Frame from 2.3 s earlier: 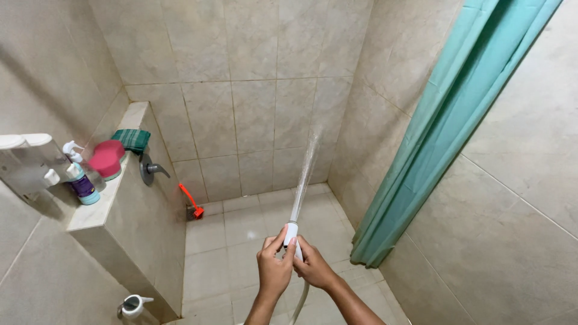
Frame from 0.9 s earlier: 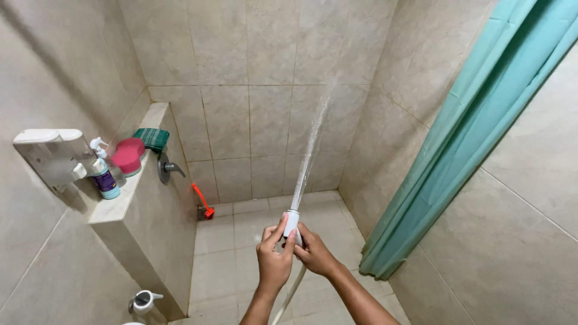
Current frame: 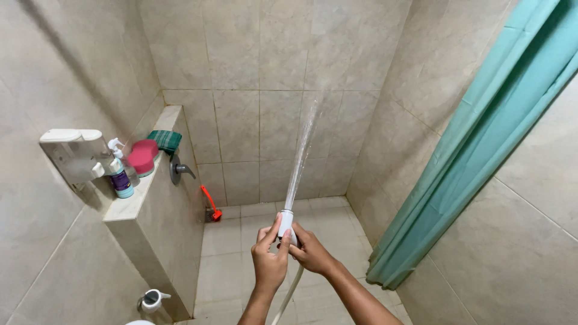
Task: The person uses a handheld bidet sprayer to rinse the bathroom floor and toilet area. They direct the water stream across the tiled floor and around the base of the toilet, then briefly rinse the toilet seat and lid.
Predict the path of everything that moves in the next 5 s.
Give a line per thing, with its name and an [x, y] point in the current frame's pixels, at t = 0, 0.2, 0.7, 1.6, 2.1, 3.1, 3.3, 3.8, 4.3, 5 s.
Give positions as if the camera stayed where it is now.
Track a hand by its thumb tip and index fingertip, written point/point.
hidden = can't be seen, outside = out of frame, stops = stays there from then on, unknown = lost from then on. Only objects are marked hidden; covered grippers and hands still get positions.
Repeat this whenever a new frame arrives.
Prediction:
white handheld bidet sprayer with hose: [287, 226] [284, 225] [278, 219] [260, 218] [257, 218] [249, 231] [253, 234] [260, 239] [262, 244] [264, 248]
left hand: [288, 233]/[280, 214] [286, 231]/[277, 213] [280, 226]/[271, 209] [264, 222]/[252, 208] [262, 223]/[249, 210] [257, 230]/[241, 222] [261, 234]/[245, 226] [267, 237]/[252, 233] [268, 243]/[253, 238] [269, 247]/[256, 241]
right hand: [284, 243]/[281, 224] [282, 242]/[279, 221] [276, 237]/[270, 217] [261, 235]/[250, 217] [259, 235]/[247, 221] [251, 247]/[237, 235] [255, 250]/[245, 244] [264, 256]/[251, 242] [265, 261]/[254, 247] [268, 264]/[255, 252]

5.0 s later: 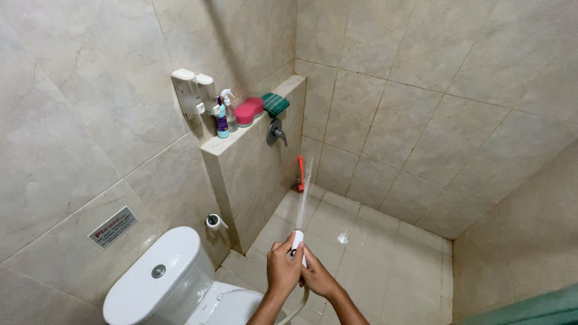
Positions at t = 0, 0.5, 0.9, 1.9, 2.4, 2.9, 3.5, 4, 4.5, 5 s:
white handheld bidet sprayer with hose: [298, 243] [300, 244] [299, 244] [293, 247] [294, 247] [294, 247] [295, 249] [296, 252] stops
right hand: [294, 260]/[291, 242] [296, 261]/[292, 244] [294, 261]/[292, 242] [289, 262]/[285, 245] [288, 263]/[284, 247] [290, 262]/[286, 245] [290, 264]/[284, 255] [291, 268]/[285, 257] stops

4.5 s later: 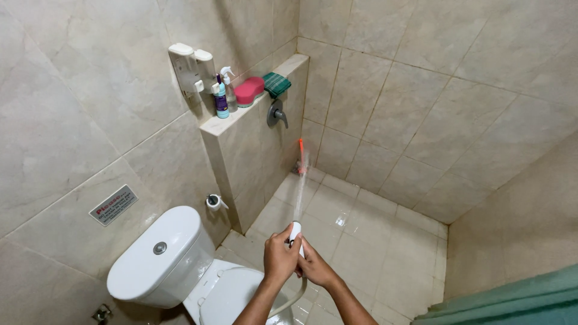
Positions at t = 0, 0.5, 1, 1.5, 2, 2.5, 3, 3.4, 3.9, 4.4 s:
white handheld bidet sprayer with hose: [296, 235] [294, 235] [291, 227] [291, 209] [298, 190] [315, 186] [329, 186] [340, 193] [352, 227] [365, 250]
left hand: [300, 236]/[290, 224] [297, 236]/[289, 223] [293, 229]/[286, 214] [292, 213]/[286, 196] [298, 194]/[292, 175] [313, 192]/[310, 173] [325, 192]/[326, 173] [334, 197]/[336, 178] [349, 234]/[355, 211] [362, 255]/[366, 236]
right hand: [291, 250]/[287, 240] [289, 250]/[285, 241] [288, 241]/[285, 235] [287, 223]/[286, 212] [293, 203]/[293, 186] [308, 200]/[311, 180] [320, 198]/[326, 183] [328, 205]/[335, 191] [338, 240]/[345, 228] [346, 264]/[358, 250]

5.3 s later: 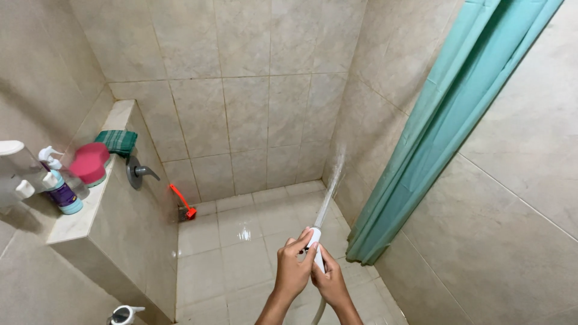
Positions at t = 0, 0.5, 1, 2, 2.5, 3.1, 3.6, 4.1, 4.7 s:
white handheld bidet sprayer with hose: [314, 241] [333, 253] [330, 262] [320, 273] [318, 272] [318, 267] [313, 260] stops
left hand: [315, 245]/[312, 230] [332, 261]/[330, 243] [327, 273]/[333, 247] [310, 279]/[322, 262] [308, 281]/[319, 263] [306, 274]/[318, 258] [300, 269]/[313, 250] [300, 268]/[311, 251] [300, 273]/[311, 253]
right hand: [310, 260]/[311, 241] [327, 271]/[328, 254] [323, 275]/[326, 255] [314, 282]/[319, 260] [311, 282]/[314, 264] [310, 277]/[315, 259] [306, 269]/[313, 248] [303, 270]/[308, 250] [303, 274]/[308, 251]

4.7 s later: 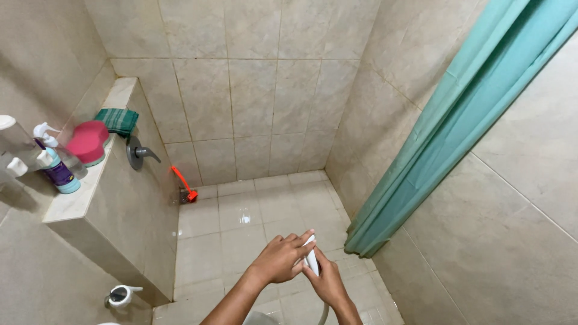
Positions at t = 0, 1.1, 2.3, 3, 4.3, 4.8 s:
white handheld bidet sprayer with hose: [311, 253] [313, 238] [306, 228] [292, 221] [264, 210] [254, 205]
left hand: [299, 264]/[311, 245] [305, 250]/[315, 235] [299, 242]/[308, 225] [284, 236]/[293, 217] [256, 226]/[263, 206] [248, 223]/[252, 203]
right hand: [303, 265]/[309, 242] [300, 251]/[302, 237] [297, 240]/[300, 229] [285, 233]/[289, 221] [259, 223]/[263, 210] [250, 220]/[251, 202]

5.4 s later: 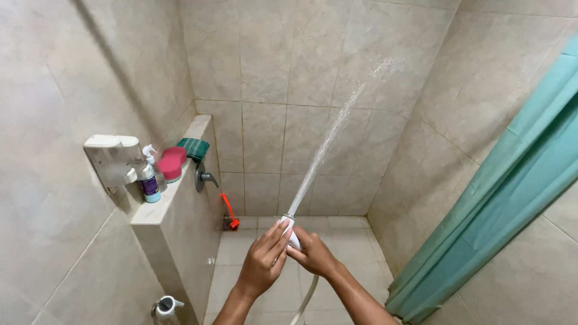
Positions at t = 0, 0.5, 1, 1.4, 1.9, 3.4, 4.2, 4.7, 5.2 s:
white handheld bidet sprayer with hose: [290, 233] [282, 231] [273, 232] [260, 232] [244, 232] [216, 221] [245, 226] [269, 225] [290, 218]
left hand: [285, 248]/[290, 229] [279, 247]/[282, 228] [270, 247]/[272, 228] [258, 249]/[258, 229] [243, 250]/[243, 228] [224, 239]/[218, 216] [251, 241]/[248, 221] [271, 237]/[271, 217] [292, 228]/[295, 209]
right hand: [285, 249]/[288, 232] [277, 249]/[280, 231] [270, 248]/[273, 233] [259, 250]/[261, 232] [244, 250]/[245, 233] [220, 240]/[209, 225] [246, 244]/[237, 230] [267, 241]/[258, 225] [285, 234]/[279, 220]

